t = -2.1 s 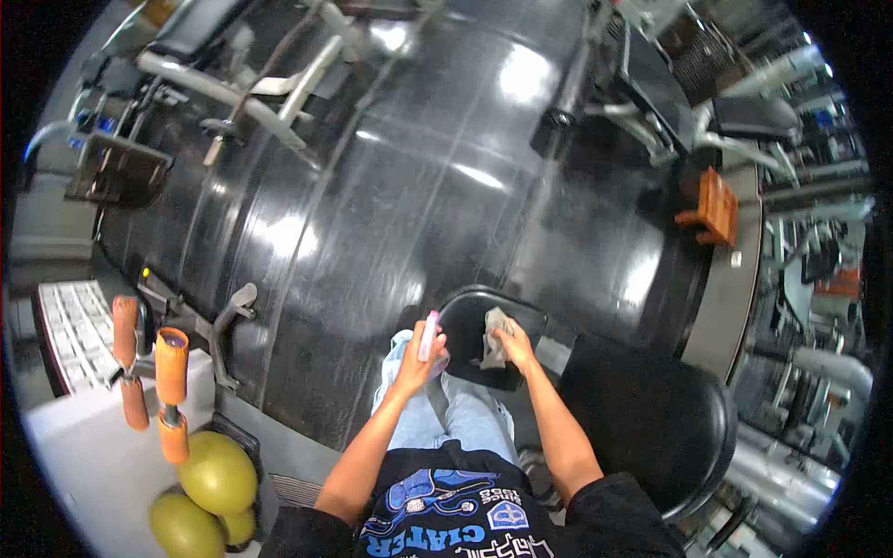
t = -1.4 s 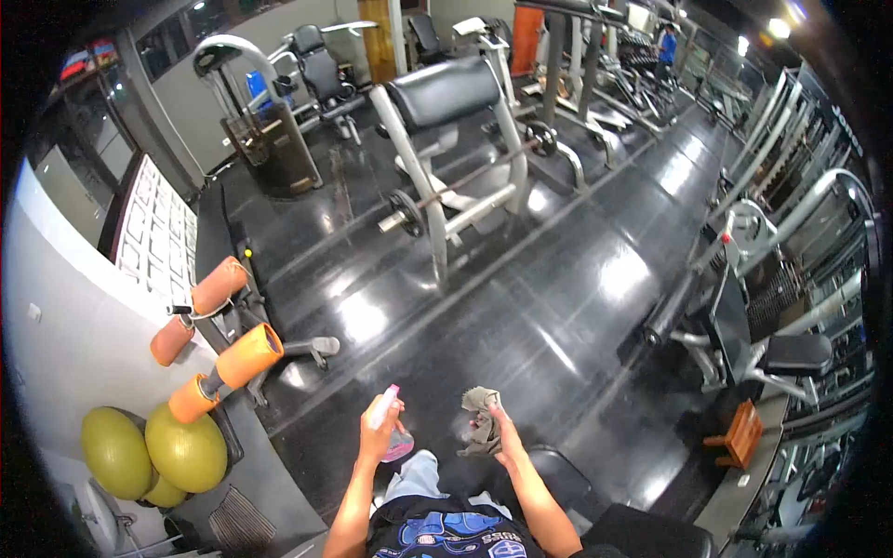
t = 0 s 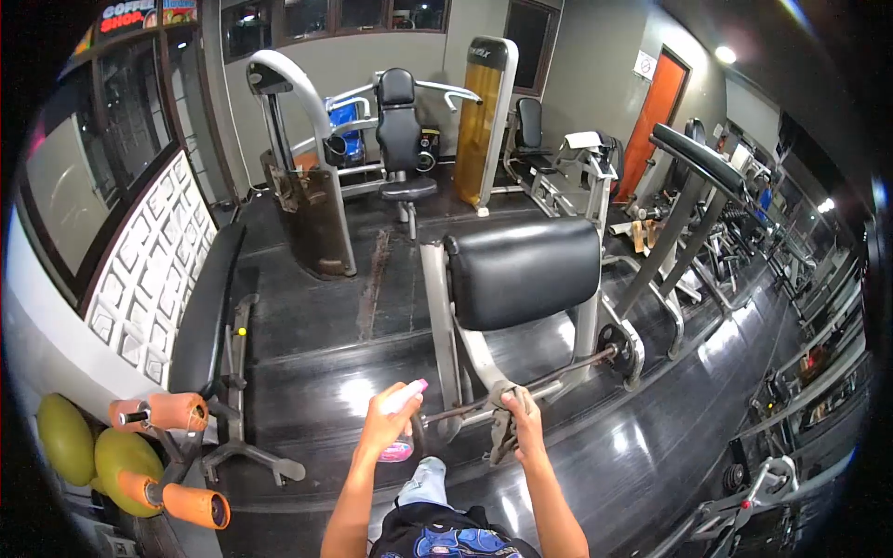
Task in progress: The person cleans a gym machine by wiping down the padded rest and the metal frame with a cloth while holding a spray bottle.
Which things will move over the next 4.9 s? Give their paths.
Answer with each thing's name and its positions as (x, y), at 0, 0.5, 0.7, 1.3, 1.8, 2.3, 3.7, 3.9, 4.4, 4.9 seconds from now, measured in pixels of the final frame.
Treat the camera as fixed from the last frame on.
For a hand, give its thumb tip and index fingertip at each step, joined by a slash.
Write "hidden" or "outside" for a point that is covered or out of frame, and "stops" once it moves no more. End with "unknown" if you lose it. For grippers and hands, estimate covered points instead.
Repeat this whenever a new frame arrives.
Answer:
pink spray bottle: (398, 431) (418, 309) (424, 290) (437, 268) stops
gray cleaning cloth: (505, 416) (515, 331) (512, 306) (507, 246) (502, 229) (451, 237) (475, 230) (456, 236) (467, 235) (488, 236)
left hand: (421, 397)/(419, 400) (434, 274)/(431, 288) (439, 254)/(442, 258) (448, 234)/(447, 245) (442, 241)/(444, 248) (433, 249)/(440, 257) (436, 248)/(442, 258) (436, 249)/(444, 257) (437, 246)/(445, 254) (438, 246)/(448, 249)
right hand: (505, 397)/(502, 391) (520, 319)/(519, 316) (517, 295)/(516, 292) (509, 239)/(508, 236) (497, 227)/(499, 220) (456, 244)/(450, 235) (476, 232)/(471, 230) (458, 240)/(452, 234) (469, 242)/(464, 233) (485, 241)/(486, 231)

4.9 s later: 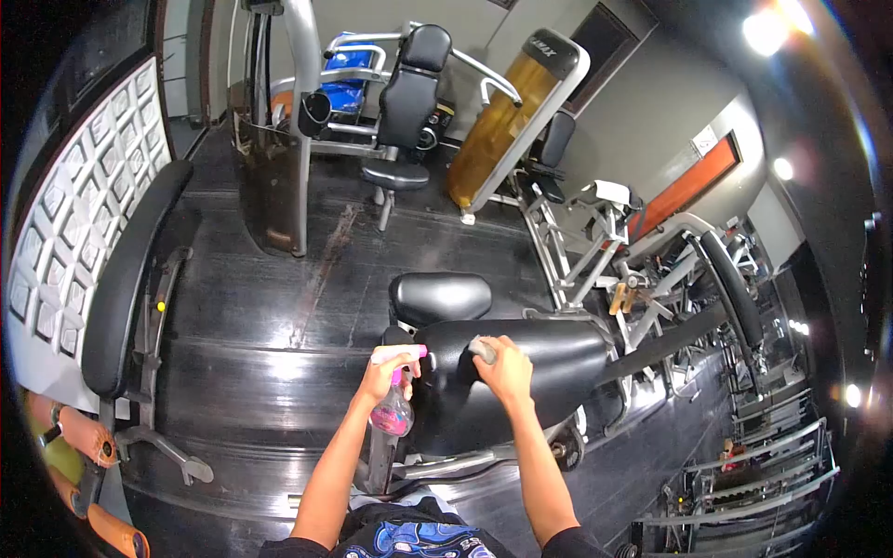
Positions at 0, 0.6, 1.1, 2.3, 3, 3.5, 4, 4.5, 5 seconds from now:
pink spray bottle: (393, 399) (398, 400) (422, 397) (421, 389) stops
gray cleaning cloth: (483, 350) (457, 344) (455, 335) (445, 326) (476, 319) (485, 320) (491, 326) (487, 338) (494, 348)
left hand: (410, 357)/(422, 361) (411, 356)/(419, 353) (439, 347)/(444, 346) (440, 344)/(443, 349) (440, 342)/(446, 341) stops
right hand: (477, 358)/(482, 340) (454, 352)/(456, 335) (453, 343)/(452, 328) (444, 336)/(440, 328) (473, 326)/(475, 316) (481, 327)/(485, 317) (488, 335)/(492, 321) (484, 346)/(487, 333) (490, 358)/(496, 341)

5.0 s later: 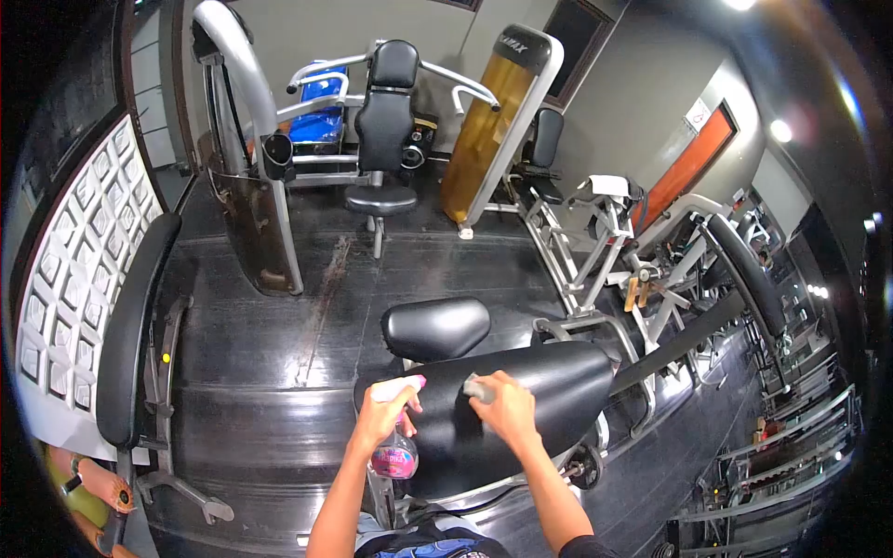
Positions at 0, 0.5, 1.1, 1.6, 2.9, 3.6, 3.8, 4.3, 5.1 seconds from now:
pink spray bottle: (396, 441) (393, 440) (389, 440) (448, 448) (445, 438) (451, 434) stops
gray cleaning cloth: (477, 389) (478, 397) (502, 393) (530, 385) (493, 367) (505, 351) (476, 350) (507, 358) (515, 390)
left hand: (411, 388)/(423, 386) (411, 385)/(422, 382) (407, 379)/(414, 380) (475, 391)/(474, 397) (460, 374)/(462, 380) (468, 368)/(471, 382) stops
right hand: (473, 400)/(479, 381) (475, 409)/(479, 389) (499, 404)/(505, 384) (524, 391)/(529, 375) (493, 375)/(489, 360) (492, 351)/(506, 342) (471, 359)/(475, 346) (504, 364)/(510, 352) (512, 400)/(516, 381)

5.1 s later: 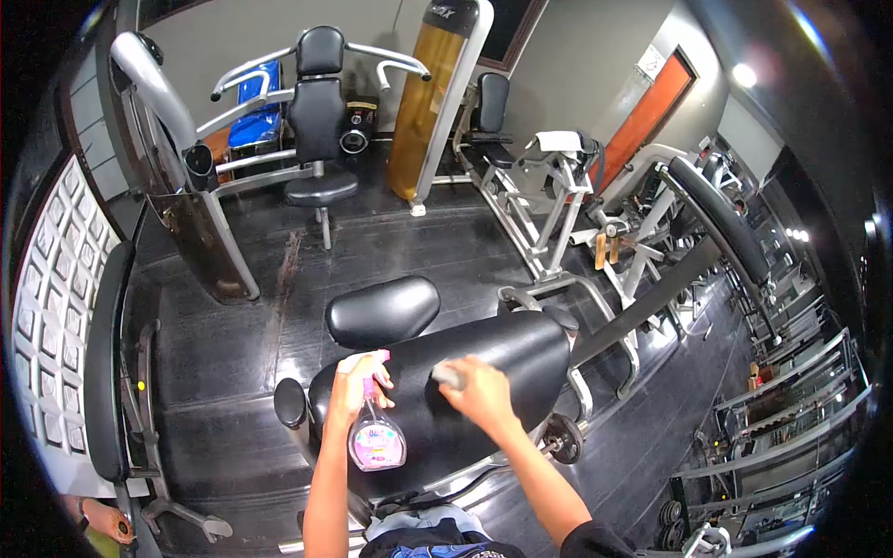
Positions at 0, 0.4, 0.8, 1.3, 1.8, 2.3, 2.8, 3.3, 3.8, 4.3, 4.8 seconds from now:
pink spray bottle: (374, 427) (374, 425) (374, 424) (451, 423) (448, 419) (453, 419) (449, 416) (443, 408) stops
gray cleaning cloth: (446, 375) (485, 367) (515, 361) (517, 365) (483, 353) (519, 341) (491, 349) (500, 336) (493, 322) (490, 326) (508, 319)
left hand: (376, 354)/(386, 369) (374, 355)/(386, 357) (376, 352)/(387, 356) (476, 353)/(471, 373) (448, 352)/(459, 361) (455, 353)/(459, 368) (450, 346)/(458, 360) (446, 331)/(456, 352) (443, 328)/(456, 356) (440, 329)/(452, 354) (436, 328)/(447, 354)
right hand: (444, 387)/(448, 365) (477, 374)/(485, 358) (508, 362)/(520, 352) (510, 363)/(514, 354) (486, 361)/(481, 345) (517, 350)/(512, 340) (492, 359)/(488, 345) (498, 346)/(499, 332) (490, 327)/(494, 317) (470, 323)/(479, 317) (493, 320)/(500, 313)

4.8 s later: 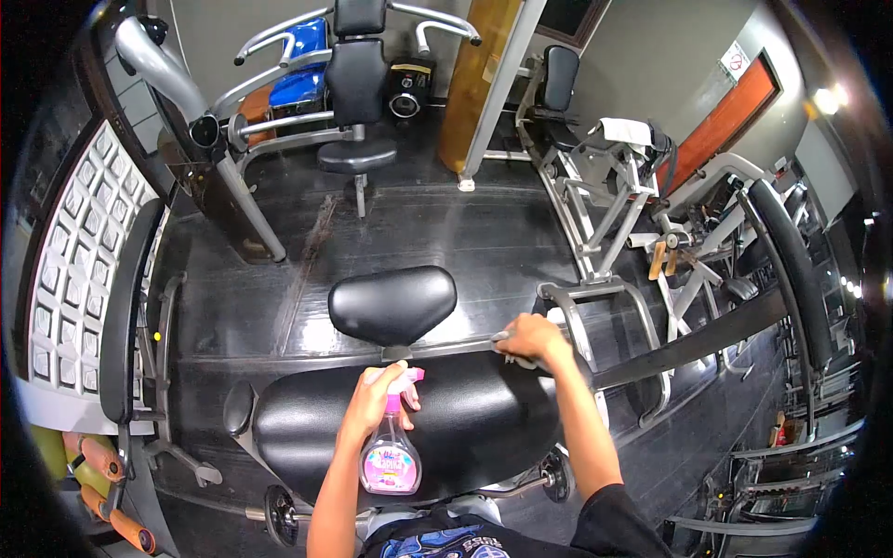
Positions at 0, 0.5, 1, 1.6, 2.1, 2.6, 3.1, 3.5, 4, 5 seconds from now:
pink spray bottle: (391, 448) (391, 446) (390, 439) (392, 435) (445, 463) (471, 451) (470, 451) (470, 449) (476, 447) (470, 439)
gray cleaning cloth: (513, 350) (485, 360) (480, 396) (507, 418) (527, 416) (523, 394) (548, 379) (564, 378) (553, 361) (534, 347)
left hand: (401, 363)/(415, 391) (400, 357)/(414, 387) (403, 356)/(418, 374) (401, 351)/(416, 365) (483, 387)/(487, 400) (504, 377)/(502, 397) (496, 378)/(501, 395) (488, 375)/(497, 388) (495, 369)/(499, 389) (483, 355)/(489, 383)
right hand: (494, 349)/(508, 340) (482, 368)/(491, 354) (475, 409)/(483, 389) (498, 427)/(509, 407) (519, 424)/(528, 404) (519, 404)/(526, 385) (545, 386)/(552, 369) (559, 386)/(562, 371) (546, 370)/(549, 357) (518, 346)/(522, 339)

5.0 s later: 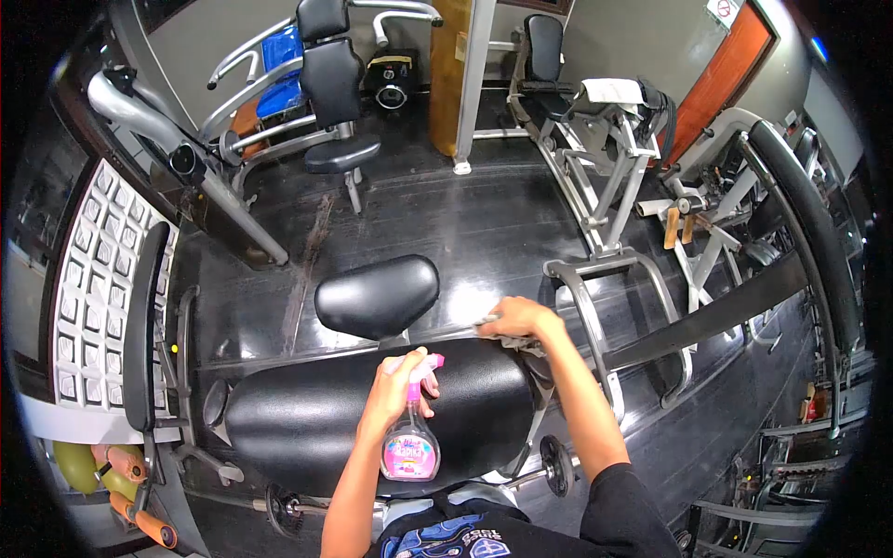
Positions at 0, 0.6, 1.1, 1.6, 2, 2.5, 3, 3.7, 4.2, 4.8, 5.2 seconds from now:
pink spray bottle: (410, 435) (409, 432) (447, 463) (431, 469) (433, 463) (435, 463) (425, 487) (353, 477) (349, 478) stops
gray cleaning cloth: (502, 333) (509, 343) (538, 414) (511, 405) (516, 386) (513, 396) (507, 400) (474, 396) (475, 387) (453, 414) (469, 423)
left hand: (420, 347)/(435, 377) (418, 344)/(434, 360) (487, 395)/(479, 420) (446, 407)/(456, 411) (444, 406)/(458, 410) (444, 408)/(455, 409) (421, 435)/(436, 433) (347, 422)/(366, 422) (354, 424)/(377, 429) (361, 422)/(381, 434) (368, 429)/(385, 440)
right hand: (481, 334)/(492, 325) (504, 349)/(511, 334) (530, 424)/(533, 403) (506, 415)/(513, 396) (514, 393)/(521, 374) (505, 406)/(511, 388) (506, 408)/(508, 390) (470, 407)/(477, 387) (470, 392)/(480, 375) (443, 416)/(460, 400) (459, 424)/(473, 414)

